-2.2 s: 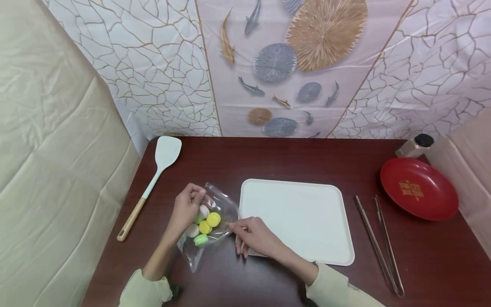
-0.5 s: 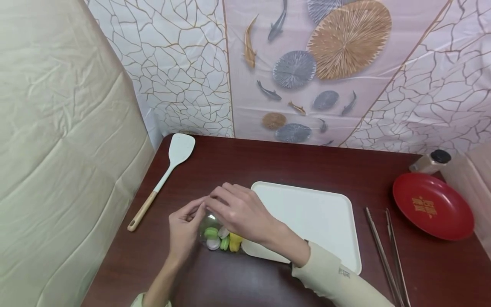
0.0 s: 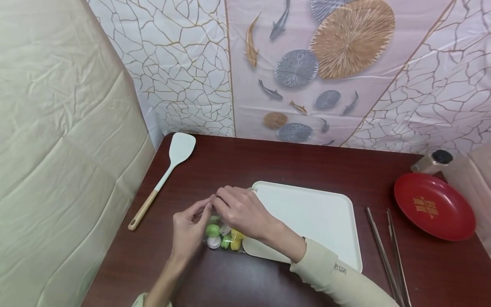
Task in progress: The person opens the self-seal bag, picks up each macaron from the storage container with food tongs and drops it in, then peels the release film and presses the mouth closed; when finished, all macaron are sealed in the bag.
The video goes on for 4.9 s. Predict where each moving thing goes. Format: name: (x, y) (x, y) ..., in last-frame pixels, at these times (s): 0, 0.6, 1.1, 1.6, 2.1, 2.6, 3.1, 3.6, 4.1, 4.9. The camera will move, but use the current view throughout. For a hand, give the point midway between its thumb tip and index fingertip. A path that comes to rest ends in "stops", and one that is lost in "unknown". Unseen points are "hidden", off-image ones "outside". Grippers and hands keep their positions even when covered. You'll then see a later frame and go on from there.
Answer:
clear self-seal bag of macarons: (223, 234) (223, 233) (223, 232) (223, 229) (223, 229) (224, 232) (225, 233) (230, 231) stops
thin clear release film strip: hidden hidden hidden hidden (243, 203) (266, 208) (295, 213) (341, 235) (389, 277) (372, 268)
left hand: (219, 201) (220, 204) (218, 206) (216, 201) (212, 200) (206, 202) (205, 203) (212, 205) stops
right hand: (219, 200) (225, 203) (223, 203) (234, 200) (263, 203) (300, 205) (336, 210) (365, 229) (394, 260) (392, 238)

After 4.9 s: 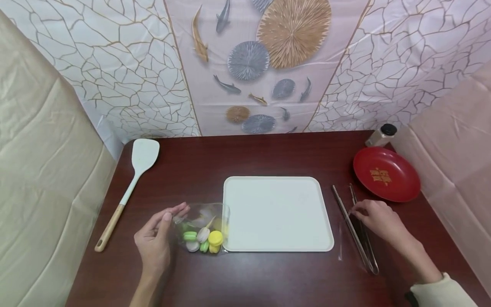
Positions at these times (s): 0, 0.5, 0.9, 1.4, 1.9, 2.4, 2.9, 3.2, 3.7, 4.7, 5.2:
right hand: (354, 212) (324, 198) (230, 217) (233, 214) (233, 207) (234, 208) (235, 211) (235, 213) (230, 208) (201, 216) (212, 220)

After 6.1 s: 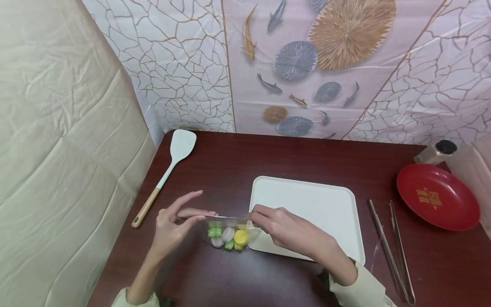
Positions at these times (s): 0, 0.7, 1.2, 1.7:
clear self-seal bag of macarons: (229, 234) (224, 214) (225, 206) (226, 203)
left hand: (209, 202) (205, 188) (215, 176) unknown
right hand: (260, 219) (249, 187) (253, 176) unknown

